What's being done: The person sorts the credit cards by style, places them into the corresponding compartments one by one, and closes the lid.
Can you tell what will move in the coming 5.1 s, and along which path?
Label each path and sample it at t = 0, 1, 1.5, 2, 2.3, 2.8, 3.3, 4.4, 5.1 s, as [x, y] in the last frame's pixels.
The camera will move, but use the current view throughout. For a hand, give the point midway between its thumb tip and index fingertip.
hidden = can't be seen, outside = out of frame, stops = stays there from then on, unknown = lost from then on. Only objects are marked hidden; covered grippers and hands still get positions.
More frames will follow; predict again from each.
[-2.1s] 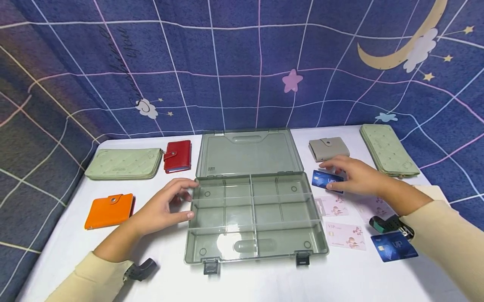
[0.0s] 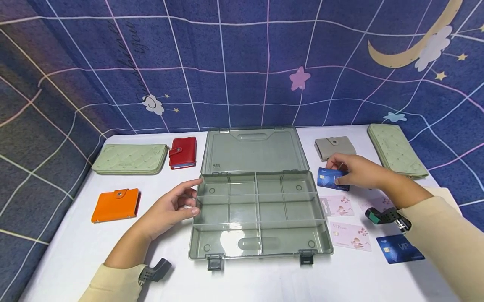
blue VIP card: [334, 179] [313, 158] [261, 167] [228, 176] [226, 186] [226, 191] stops
right hand: [325, 176] [308, 149] [256, 159] [222, 170] [219, 180] [221, 187] [226, 185] [327, 163] [351, 173]

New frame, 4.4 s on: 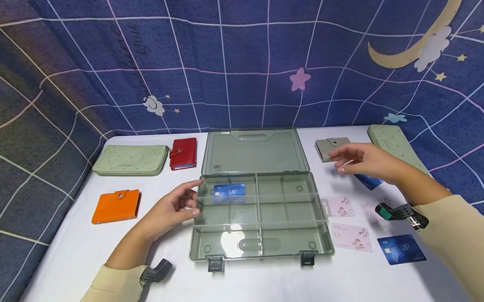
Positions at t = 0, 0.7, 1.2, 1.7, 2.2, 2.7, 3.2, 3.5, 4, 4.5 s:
blue VIP card: [367, 179] [363, 176] [359, 178] [359, 178] [358, 177] [356, 177] [358, 177] [359, 176] [346, 163] [312, 164]
right hand: [328, 163] [351, 174] [350, 172] [348, 176] [348, 177] [347, 176] [349, 173] [352, 169] [343, 157] [305, 158]

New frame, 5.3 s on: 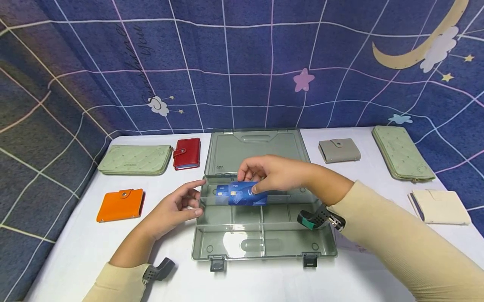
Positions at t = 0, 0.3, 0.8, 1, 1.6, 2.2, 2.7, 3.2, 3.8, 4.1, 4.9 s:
blue VIP card: [247, 194] [235, 206] [233, 213] [232, 213] [233, 216] stops
right hand: [243, 187] [230, 200] [227, 208] [227, 207] [228, 213] [232, 214] [231, 212] [244, 201] [300, 194] [331, 206] [398, 241]

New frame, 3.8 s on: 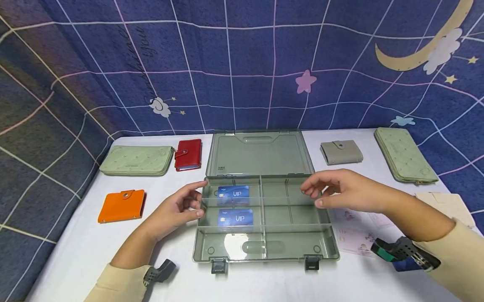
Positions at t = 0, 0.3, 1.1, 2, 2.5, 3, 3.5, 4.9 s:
blue VIP card: [408, 262] [408, 262] [408, 262] [410, 259] [413, 257] [407, 239] [365, 224] [243, 240]
right hand: [302, 196] [333, 209] [401, 244] [410, 254] [414, 248] [414, 230] [373, 213] [246, 230]

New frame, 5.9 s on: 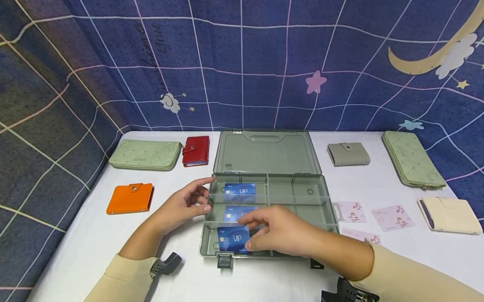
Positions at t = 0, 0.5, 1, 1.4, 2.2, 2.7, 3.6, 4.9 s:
pink VIP card: [349, 211] [349, 211] [349, 211] [349, 211] [349, 211] [349, 211] [351, 204] [310, 170]
right hand: [237, 233] [254, 230] [287, 223] [330, 207] [351, 208] [351, 211] [359, 200] [314, 166]

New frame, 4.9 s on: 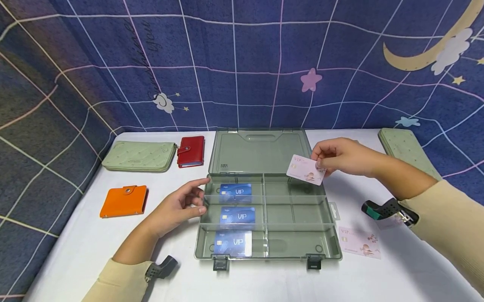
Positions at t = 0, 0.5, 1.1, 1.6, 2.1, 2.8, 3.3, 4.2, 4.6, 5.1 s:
pink VIP card: [306, 169] [289, 188] [289, 193] stops
right hand: [310, 165] [292, 181] [290, 186] [293, 185] [298, 180] [338, 188] [359, 218] [369, 242] stops

